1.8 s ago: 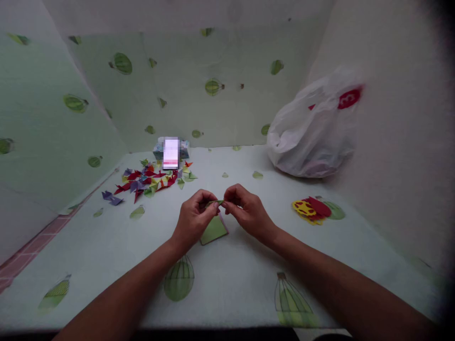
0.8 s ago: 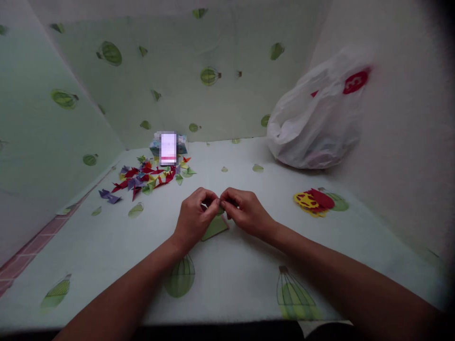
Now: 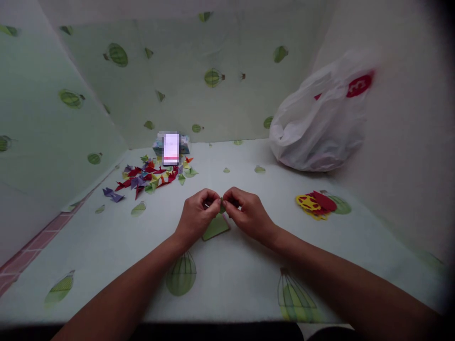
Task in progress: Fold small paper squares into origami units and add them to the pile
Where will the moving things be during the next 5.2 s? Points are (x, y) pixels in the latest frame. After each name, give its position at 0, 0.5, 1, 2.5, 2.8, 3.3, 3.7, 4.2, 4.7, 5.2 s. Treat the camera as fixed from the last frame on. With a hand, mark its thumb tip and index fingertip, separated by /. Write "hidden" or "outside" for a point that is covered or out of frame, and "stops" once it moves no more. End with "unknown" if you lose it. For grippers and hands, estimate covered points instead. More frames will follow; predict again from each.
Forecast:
left hand: (221, 200)/(219, 204) (222, 199)/(221, 200) (223, 201)/(221, 202) (224, 201)/(219, 208) (223, 203)/(214, 213) (222, 198)/(218, 211) (220, 199)/(214, 212) (216, 195)/(212, 202) (225, 210)/(220, 218) (224, 205)/(221, 217)
right hand: (226, 203)/(226, 208) (224, 202)/(223, 208) (222, 199)/(225, 204) (226, 196)/(231, 208) (222, 200)/(230, 213) (221, 201)/(228, 218) (224, 199)/(234, 214) (229, 194)/(235, 205) (225, 203)/(231, 212) (225, 198)/(230, 211)

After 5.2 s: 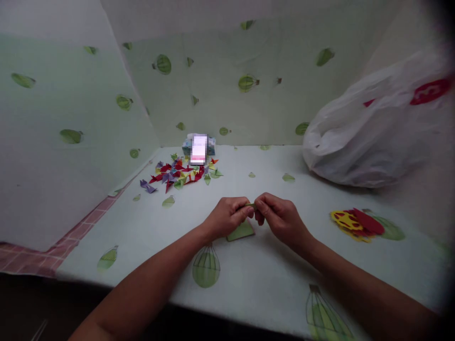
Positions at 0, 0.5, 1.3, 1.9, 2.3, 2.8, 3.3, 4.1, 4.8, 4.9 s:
green folded origami paper: (251, 206) (250, 205) (253, 209) (253, 208) (252, 207) (259, 198) (261, 195) (269, 188) stops
stack of colored paper squares: (240, 230) (240, 230) (240, 230) (240, 230) (240, 230) (239, 226) (241, 225) (256, 205) (254, 224) (253, 225)
left hand: (253, 208)/(248, 220) (253, 209)/(249, 219) (254, 208)/(251, 215) (250, 208)/(248, 216) (249, 205)/(242, 213) (237, 229)/(230, 213) (236, 226)/(238, 209) (247, 203)/(243, 210) (243, 225)/(243, 227) (245, 227)/(244, 227)
right hand: (255, 202)/(259, 216) (255, 204)/(257, 214) (255, 203)/(260, 215) (255, 201)/(258, 213) (255, 201)/(259, 211) (262, 192)/(265, 201) (264, 190)/(267, 198) (272, 182)/(275, 192) stops

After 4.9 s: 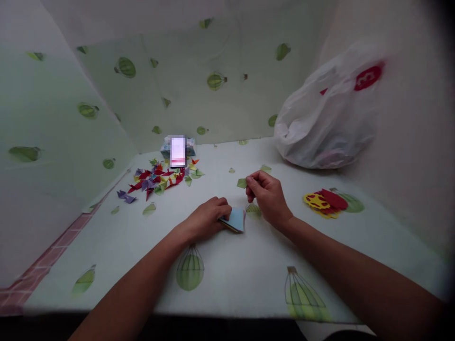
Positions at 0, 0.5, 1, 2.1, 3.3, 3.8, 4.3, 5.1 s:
green folded origami paper: (242, 183) (242, 185) (242, 184) (241, 185) (244, 181) (229, 202) (227, 197) (220, 214)
left hand: (227, 223)/(225, 223) (231, 241)/(234, 216) (228, 237)/(232, 211) (222, 212)/(233, 213) (214, 207)/(227, 209) (232, 202)/(224, 206) (227, 199)/(222, 206) (223, 195)/(217, 210)
right hand: (246, 177)/(249, 185) (245, 179)/(248, 186) (245, 178)/(249, 185) (244, 178)/(247, 187) (247, 175)/(251, 183) (229, 194)/(233, 203) (228, 200)/(236, 211) (222, 211)/(229, 222)

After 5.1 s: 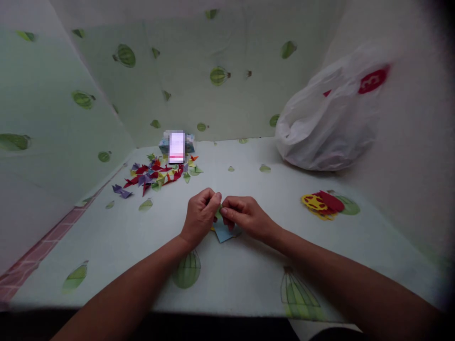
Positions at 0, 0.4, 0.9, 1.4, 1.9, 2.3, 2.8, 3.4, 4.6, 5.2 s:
green folded origami paper: (219, 212) (225, 192) (227, 193) (227, 196) (226, 195) (230, 198) (226, 194) (226, 193) (226, 198) (229, 194)
left hand: (222, 193)/(216, 208) (228, 196)/(223, 198) (226, 196)/(220, 192) (230, 199)/(227, 198) (228, 198)/(224, 197) (230, 201)/(227, 201) (228, 198)/(224, 197) (226, 197)/(223, 197) (226, 198)/(223, 200) (224, 198)/(226, 200)
right hand: (221, 209)/(227, 221) (228, 191)/(232, 204) (229, 191)/(231, 202) (231, 197)/(233, 201) (232, 197)/(229, 200) (237, 195)/(233, 196) (232, 196)/(227, 200) (228, 197)/(229, 199) (229, 198)/(229, 203) (229, 194)/(235, 199)

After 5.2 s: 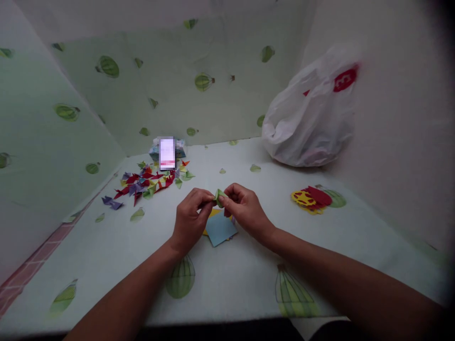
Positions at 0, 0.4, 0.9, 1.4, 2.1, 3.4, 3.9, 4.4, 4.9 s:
green folded origami paper: (219, 197) (219, 200) (219, 204) (216, 205) (215, 209) stops
right hand: (219, 198)/(225, 201) (222, 202)/(228, 199) (221, 206)/(229, 214) (218, 199)/(226, 218) (214, 202)/(221, 206) stops

